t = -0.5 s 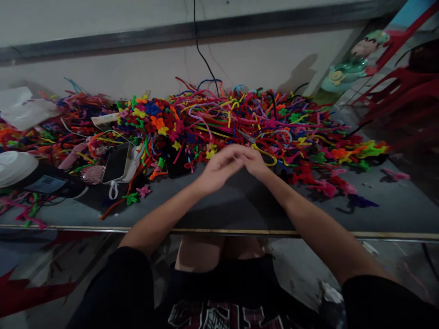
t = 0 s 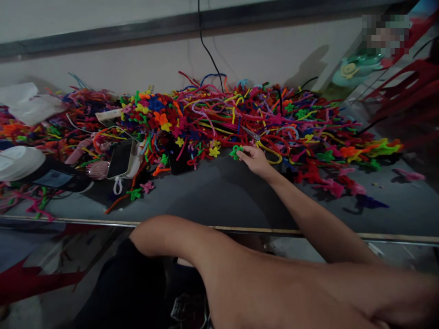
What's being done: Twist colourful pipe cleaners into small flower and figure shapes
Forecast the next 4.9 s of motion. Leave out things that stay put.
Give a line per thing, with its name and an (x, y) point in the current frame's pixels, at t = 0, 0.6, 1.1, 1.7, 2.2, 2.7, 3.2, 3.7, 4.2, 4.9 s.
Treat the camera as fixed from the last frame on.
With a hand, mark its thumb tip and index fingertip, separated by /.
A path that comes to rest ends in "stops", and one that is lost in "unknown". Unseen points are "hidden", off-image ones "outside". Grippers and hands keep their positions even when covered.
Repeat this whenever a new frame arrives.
right hand: (235, 153)/(234, 155) (235, 154)/(234, 158) (235, 160)/(234, 164) (236, 162)/(235, 163) (236, 157)/(236, 156) (237, 156)/(236, 155) (238, 158)/(235, 157) (235, 154)/(239, 160) (236, 152)/(236, 155) (239, 154)/(238, 157)

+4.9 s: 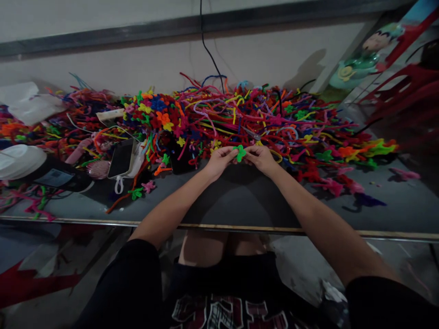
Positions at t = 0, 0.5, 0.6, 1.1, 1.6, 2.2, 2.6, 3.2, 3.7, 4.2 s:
left hand: (240, 149)/(239, 153) (239, 146)/(249, 154) (239, 149)/(245, 145) (235, 147)/(236, 149) (237, 150)/(236, 155) (237, 150)/(234, 158) (236, 151)/(235, 156) (241, 158)/(238, 163) (241, 159)/(238, 163) (235, 149)/(234, 149)

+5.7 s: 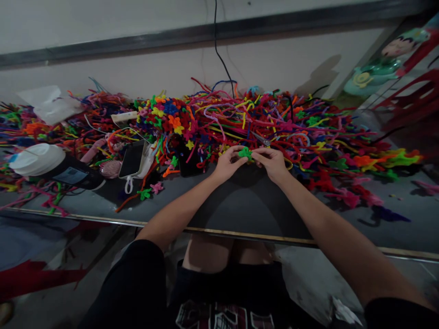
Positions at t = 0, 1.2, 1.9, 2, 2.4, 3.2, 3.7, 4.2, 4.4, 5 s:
left hand: (248, 159)/(246, 150) (250, 159)/(246, 162) (249, 158)/(248, 160) (249, 159)/(248, 163) (249, 160)/(248, 164) (247, 159)/(245, 155) (246, 156)/(248, 154) (247, 160)/(249, 159) (246, 159)/(245, 158) (241, 153)/(240, 154)

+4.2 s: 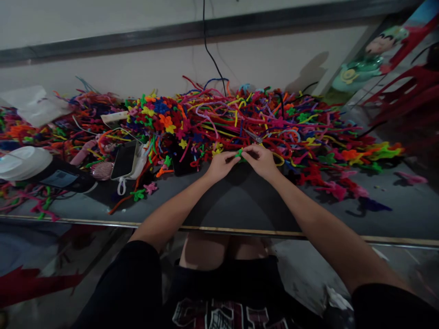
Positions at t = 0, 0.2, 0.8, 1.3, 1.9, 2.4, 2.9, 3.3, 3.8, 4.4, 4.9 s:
left hand: (239, 158)/(242, 156) (239, 157)/(238, 156) (234, 151)/(233, 152) (240, 154)/(239, 153) (240, 155)/(239, 157) (237, 155)/(238, 157) (236, 157)/(237, 154) (235, 157)/(235, 157) (234, 159)/(234, 161) (239, 155)/(239, 152) (236, 152)/(236, 150)

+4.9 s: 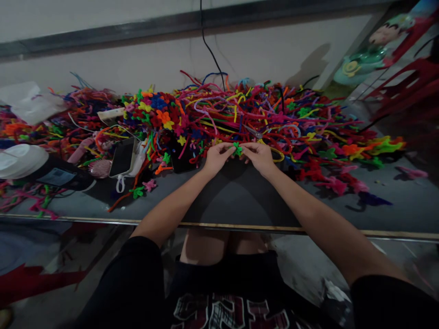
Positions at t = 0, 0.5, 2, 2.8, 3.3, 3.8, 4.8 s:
green pipe cleaner flower: (237, 150) (234, 148) (237, 150) (237, 148) (238, 150) (243, 156) (243, 164)
left hand: (236, 148)/(235, 146) (237, 149)/(236, 147) (240, 152)/(239, 150) (238, 149)/(237, 150) (240, 149)/(238, 148) (244, 156)/(244, 155) (251, 168)/(247, 166)
right hand: (240, 147)/(237, 147) (238, 151)/(238, 149) (236, 155)/(235, 148) (239, 150)/(239, 152) (246, 144)/(242, 148) (245, 153)/(243, 152) (243, 168)/(232, 153)

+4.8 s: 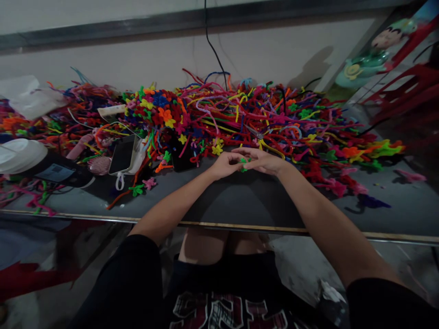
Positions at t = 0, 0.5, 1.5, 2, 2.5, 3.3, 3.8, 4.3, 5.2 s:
green pipe cleaner flower: (244, 164) (237, 152) (240, 153) (240, 156) (240, 152) (238, 147) (238, 153) (237, 149) (238, 153)
left hand: (251, 168)/(248, 166) (237, 158)/(240, 148) (242, 152)/(239, 153) (244, 156)/(242, 156) (240, 157)/(242, 152) (240, 149)/(239, 148) (243, 157)/(240, 156) (237, 152)/(239, 148) (239, 154)/(238, 152)
right hand: (244, 168)/(233, 153) (241, 154)/(240, 151) (242, 153)/(243, 156) (241, 156)/(244, 158) (240, 159)/(244, 151) (244, 148)/(242, 151) (239, 157)/(243, 155) (241, 151)/(241, 151) (238, 157)/(241, 154)

